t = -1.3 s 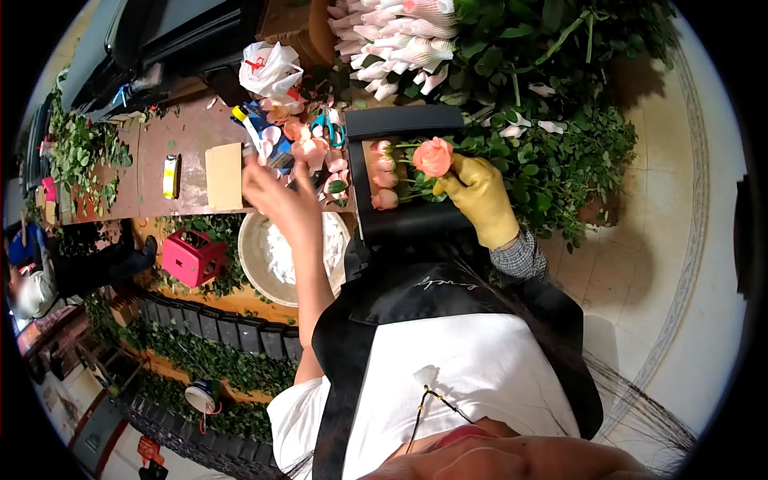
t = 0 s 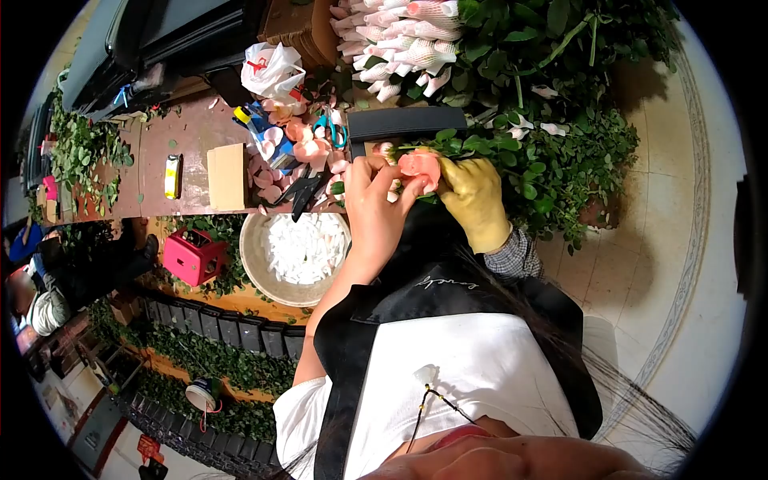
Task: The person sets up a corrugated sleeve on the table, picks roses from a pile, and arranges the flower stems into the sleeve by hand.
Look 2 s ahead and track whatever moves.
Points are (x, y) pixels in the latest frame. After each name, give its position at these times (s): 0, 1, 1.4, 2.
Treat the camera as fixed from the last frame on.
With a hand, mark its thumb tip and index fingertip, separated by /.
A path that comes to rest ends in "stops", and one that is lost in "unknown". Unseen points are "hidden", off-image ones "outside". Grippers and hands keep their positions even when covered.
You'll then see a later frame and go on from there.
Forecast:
open pink rose with leafy stem: (420, 167) (399, 143) (380, 146) (380, 146)
left hand: (416, 181)/(400, 173) (316, 184)/(290, 174) (406, 213)/(393, 205) (410, 199)/(399, 199)
right hand: (432, 178)/(430, 155) (420, 155)/(425, 148) (403, 187)/(401, 168) (400, 186)/(387, 164)

